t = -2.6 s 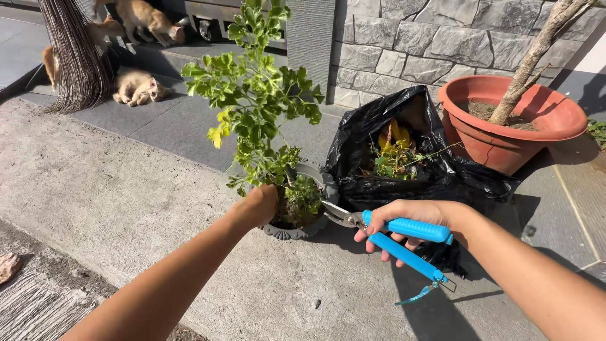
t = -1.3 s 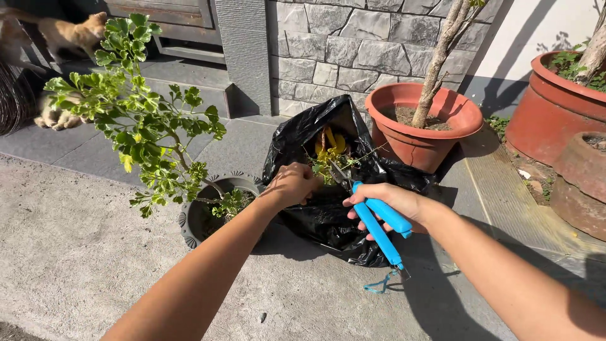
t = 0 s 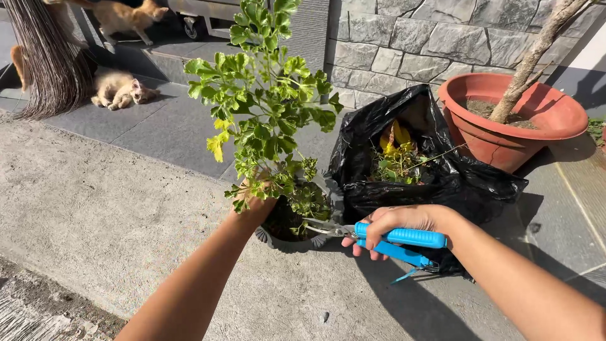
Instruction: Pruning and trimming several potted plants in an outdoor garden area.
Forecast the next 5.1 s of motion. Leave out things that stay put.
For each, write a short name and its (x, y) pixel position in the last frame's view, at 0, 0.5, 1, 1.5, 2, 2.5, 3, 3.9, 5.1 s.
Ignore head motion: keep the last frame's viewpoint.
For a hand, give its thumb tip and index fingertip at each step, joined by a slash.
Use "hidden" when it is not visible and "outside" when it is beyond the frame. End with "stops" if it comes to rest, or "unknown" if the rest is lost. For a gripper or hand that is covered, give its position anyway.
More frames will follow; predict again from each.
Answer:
blue-handled pruning shears: (383, 241) (380, 241) (381, 237) (386, 238) (385, 235) (394, 234) (403, 232) (479, 216) (411, 215)
leafy plant in gray pot: (289, 208) (290, 210) (291, 209) (289, 208) (288, 204) (288, 203) (291, 204) (291, 204) (307, 192)
left hand: (275, 196)/(283, 184) (267, 196)/(272, 188) (275, 213)/(285, 193) (272, 211)/(272, 207) (268, 202)/(273, 198) (271, 209)/(267, 213) (278, 202)/(278, 209) (381, 173)/(370, 182) (260, 214)/(280, 203)
right hand: (371, 243)/(354, 248) (368, 243)/(349, 249) (367, 239)/(349, 245) (370, 240)/(353, 246) (370, 239)/(354, 244) (377, 238)/(362, 243) (385, 232)/(369, 240) (463, 207)/(436, 209) (397, 209)/(375, 213)

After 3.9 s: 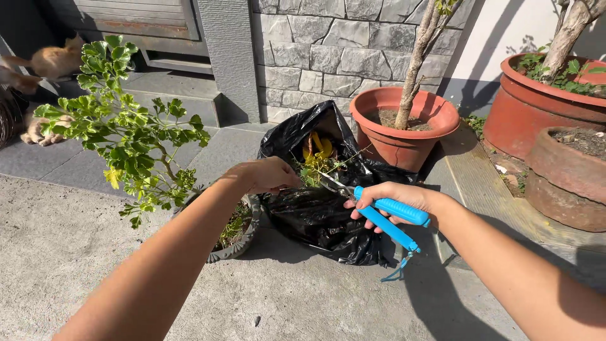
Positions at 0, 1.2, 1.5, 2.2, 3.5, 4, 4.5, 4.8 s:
blue-handled pruning shears: (379, 210) (325, 217) (312, 221) (343, 229) (341, 230) (353, 216) (379, 211) (377, 213)
leafy plant in gray pot: (225, 223) (232, 207) stops
left hand: (303, 183)/(296, 191) (198, 235)/(218, 221) (205, 227)/(205, 226) (236, 228)/(245, 223) (259, 216)/(264, 218) (284, 198)/(283, 194) (302, 179)/(303, 158) (295, 180)/(288, 182)
right hand: (361, 204)/(348, 209) (309, 212)/(298, 219) (295, 218)/(288, 225) (326, 227)/(322, 241) (323, 229)/(314, 237) (337, 211)/(325, 220) (360, 202)/(348, 212) (359, 204)/(347, 215)

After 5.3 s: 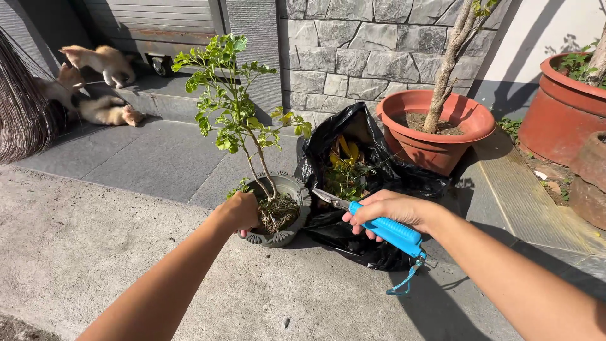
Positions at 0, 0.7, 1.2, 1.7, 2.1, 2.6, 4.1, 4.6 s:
blue-handled pruning shears: (379, 223) (334, 235) (343, 233) (347, 230) (378, 225) (430, 227) (424, 201) outside
leafy plant in gray pot: (272, 205) (267, 207) (270, 206) (270, 206) (270, 206) (270, 206) (295, 184) (420, 63)
left hand: (249, 223)/(248, 229) (249, 220)/(247, 215) (263, 215)/(255, 207) (262, 228)/(261, 221) (298, 205)/(297, 208) (344, 180)/(332, 173) (259, 186)/(246, 175) (348, 100)/(326, 89)
right hand: (356, 221)/(347, 222) (309, 233)/(315, 242) (320, 227)/(321, 239) (325, 224)/(326, 235) (355, 219)/(355, 231) (406, 215)/(401, 227) (400, 188)/(388, 198) (600, 72)/(537, 99)

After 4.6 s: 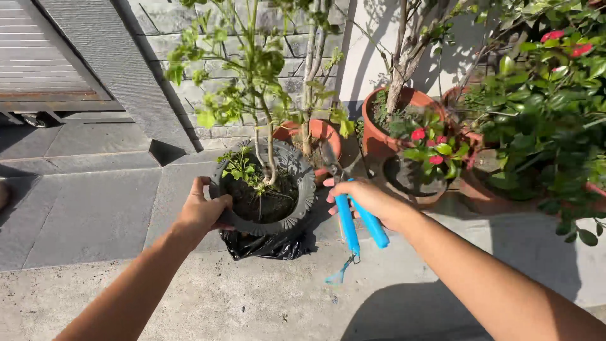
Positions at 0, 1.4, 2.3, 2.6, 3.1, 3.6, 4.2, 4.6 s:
blue-handled pruning shears: (352, 208) (503, 111) (449, 159) (438, 159) (429, 185) (422, 186) (435, 183) (450, 167)
leafy plant in gray pot: (263, 185) (381, 90) (368, 148) (360, 170) (351, 185) (348, 188) (369, 156) (369, 156)
left hand: (231, 199)/(217, 183) (353, 111)/(337, 109) (338, 159)/(326, 148) (335, 187)/(322, 178) (329, 205)/(316, 196) (327, 213)/(325, 217) (404, 147)/(409, 143) (388, 160)/(391, 150)
right hand: (333, 194)/(325, 187) (464, 94)/(466, 115) (428, 139)/(425, 152) (417, 149)/(418, 162) (415, 183)/(424, 187) (407, 176)/(412, 182) (418, 161)/(417, 173) (437, 142)/(432, 158)

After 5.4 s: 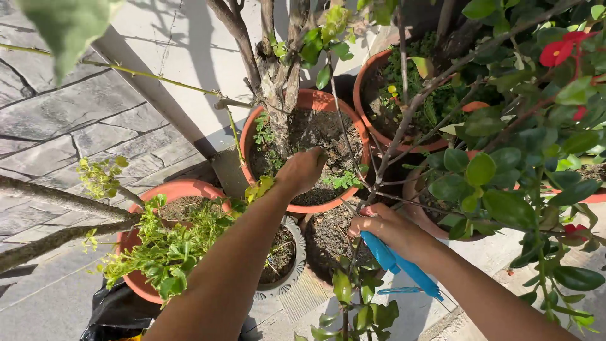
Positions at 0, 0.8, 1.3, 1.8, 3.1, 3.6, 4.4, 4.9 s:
blue-handled pruning shears: (383, 251) (386, 251) (388, 251) (386, 243) (342, 208) (351, 212) stops
left hand: (324, 152)/(320, 159) (325, 165)/(332, 161) (330, 162)/(322, 167) (318, 175)/(321, 180) (276, 174)/(270, 160) (298, 164)/(299, 164) (288, 167)/(288, 165) (287, 174)/(274, 167)
right hand: (355, 220)/(359, 219) (362, 219)/(362, 221) (362, 216)/(356, 229) (370, 204)/(361, 222) (322, 186)/(328, 178) (330, 183)/(349, 171) (333, 183)/(339, 183) (332, 182)/(350, 171)

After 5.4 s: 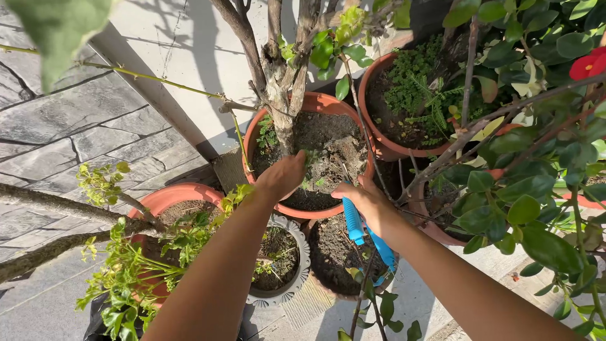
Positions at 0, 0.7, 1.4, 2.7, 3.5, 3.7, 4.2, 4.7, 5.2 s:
blue-handled pruning shears: (360, 220) (357, 221) (356, 218) outside (318, 321) (366, 275) (326, 208) (322, 191) (322, 192)
left hand: (298, 166)/(298, 163) (278, 168)/(279, 163) (287, 176)/(284, 175) outside (232, 337)/(218, 339) (284, 259)/(282, 257) (271, 180)/(268, 159) (264, 145)/(270, 127) (272, 145)/(277, 132)
right hand: (339, 191)/(360, 178) (336, 191)/(358, 178) (338, 191)/(354, 180) outside (294, 323)/(265, 288) (357, 247)/(326, 235) (317, 183)/(314, 188) (315, 176)/(312, 181) (316, 177)/(309, 185)

